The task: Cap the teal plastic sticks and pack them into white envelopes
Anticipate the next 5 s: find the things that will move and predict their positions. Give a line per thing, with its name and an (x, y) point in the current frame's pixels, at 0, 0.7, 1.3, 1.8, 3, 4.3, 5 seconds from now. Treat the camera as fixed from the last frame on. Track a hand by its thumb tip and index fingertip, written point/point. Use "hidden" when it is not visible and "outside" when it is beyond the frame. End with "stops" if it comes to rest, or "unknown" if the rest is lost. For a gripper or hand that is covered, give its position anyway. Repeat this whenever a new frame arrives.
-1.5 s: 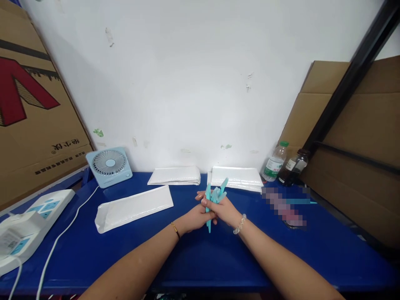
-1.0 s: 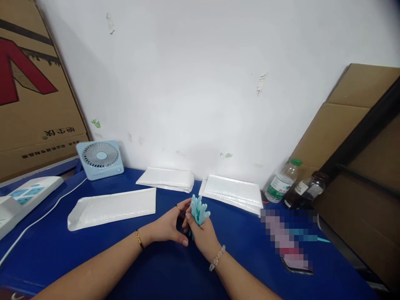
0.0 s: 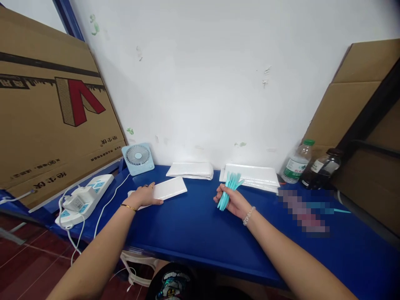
bundle of teal plastic sticks: (228, 192) (248, 182) (249, 178) (241, 157) hidden hidden hidden
white padded envelope: (160, 192) (207, 194) (205, 194) (210, 186) (207, 184) (218, 188) (247, 171)
left hand: (164, 203)/(157, 184) (222, 210)/(214, 180) (218, 201)/(220, 185) (216, 196)/(217, 174) (214, 188)/(208, 166) (218, 186)/(219, 180) (193, 174)/(193, 175)
right hand: (220, 185)/(218, 191) (241, 176)/(240, 182) (243, 172)/(241, 179) (231, 151)/(231, 161) (216, 142)/(206, 151) (218, 171)/(223, 166) (232, 171)/(234, 165)

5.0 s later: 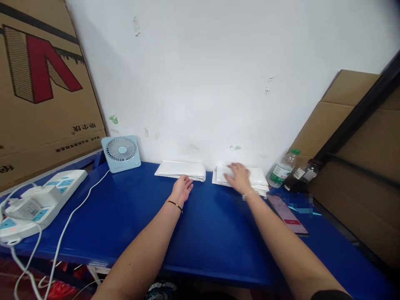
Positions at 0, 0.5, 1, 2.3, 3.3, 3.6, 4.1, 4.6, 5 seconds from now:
white padded envelope: (181, 168) (184, 170) (189, 180) (166, 176) (164, 186) stops
left hand: (188, 176)/(187, 177) (182, 169)/(186, 172) (187, 166)/(183, 161) (190, 179)/(184, 157) (206, 188)/(204, 192) (211, 195)/(207, 192) (211, 193)/(209, 195) (209, 191)/(209, 188) (212, 193)/(210, 196)
right hand: (228, 174)/(229, 168) (208, 183)/(204, 180) (220, 215)/(219, 186) (219, 201)/(214, 191) (233, 194)/(233, 194) (219, 199)/(216, 196) (222, 194)/(222, 197) (231, 206)/(233, 204) (229, 198)/(230, 198)

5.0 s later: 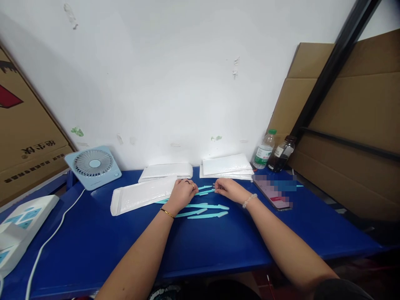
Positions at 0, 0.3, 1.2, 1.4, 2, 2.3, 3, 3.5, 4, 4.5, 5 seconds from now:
teal plastic stick: (208, 216) (208, 216) (208, 216) (208, 216) (208, 216) (208, 216) (208, 216) (208, 216) (208, 218) (206, 199) hidden
teal plastic stick: (189, 213) (189, 213) (189, 213) (189, 213) (189, 213) (189, 213) (196, 206) (199, 199) hidden hidden hidden
left hand: (198, 189)/(198, 193) (195, 187)/(194, 189) (201, 192)/(197, 196) (192, 186)/(192, 184) (197, 197)/(195, 200) (195, 186)/(195, 180) (193, 211)/(194, 204) (193, 199)/(190, 200) (200, 200)/(197, 198) (202, 198)/(198, 205) (178, 203)/(179, 199)
right hand: (216, 191)/(217, 191) (217, 187)/(218, 187) (218, 194)/(221, 194) (218, 187)/(220, 185) (206, 196)/(207, 196) (214, 188)/(216, 186) (204, 208)/(204, 203) (211, 200)/(209, 196) (227, 225)/(223, 216) (217, 199)/(218, 199) (220, 188)/(219, 187)

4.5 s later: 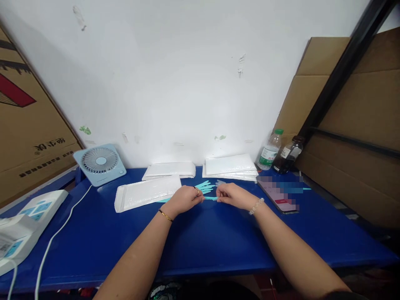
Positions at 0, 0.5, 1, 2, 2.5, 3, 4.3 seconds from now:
left hand: (204, 198)/(200, 204) (180, 202)/(181, 197) (180, 222)/(179, 216) (204, 196)/(202, 197) (199, 211)/(196, 204) (200, 197)/(200, 200) (203, 201)/(200, 202)
right hand: (219, 199)/(220, 199) (223, 188)/(221, 186) (217, 196)/(217, 195) (211, 196)/(213, 195) (219, 189)/(218, 191) (212, 198)/(212, 201) (216, 207)/(215, 207)

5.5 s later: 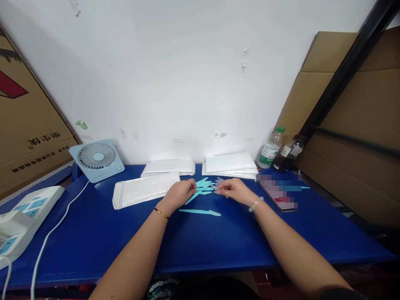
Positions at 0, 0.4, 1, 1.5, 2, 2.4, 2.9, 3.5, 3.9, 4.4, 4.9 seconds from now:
left hand: (195, 190)/(194, 191) (202, 196)/(200, 198) (194, 195)/(192, 196) (191, 188)/(190, 190) (192, 189)/(191, 191) (193, 189)/(192, 191) (196, 196)/(195, 193) (192, 187)/(191, 192) (192, 187)/(191, 191) (200, 196)/(197, 199) (193, 191)/(194, 190)
right hand: (217, 192)/(217, 192) (213, 200)/(214, 200) (221, 193)/(222, 193) (223, 188)/(223, 188) (221, 189)/(223, 190) (220, 190)/(221, 191) (217, 190)/(217, 189) (218, 189)/(220, 191) (217, 190)/(219, 191) (217, 197)/(218, 196) (222, 188)/(224, 189)

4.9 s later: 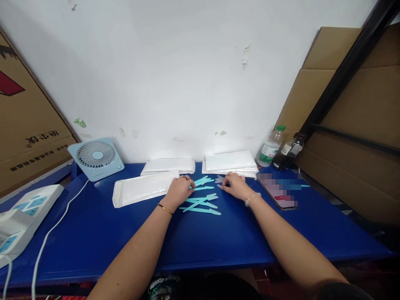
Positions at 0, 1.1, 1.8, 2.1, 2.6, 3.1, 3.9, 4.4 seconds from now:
right hand: (222, 186)/(224, 188) (219, 191)/(221, 192) (221, 186)/(220, 189) (216, 188)/(215, 190) (224, 182)/(220, 181) (221, 184)/(220, 186) (221, 187)/(220, 187) (218, 190)/(223, 189)

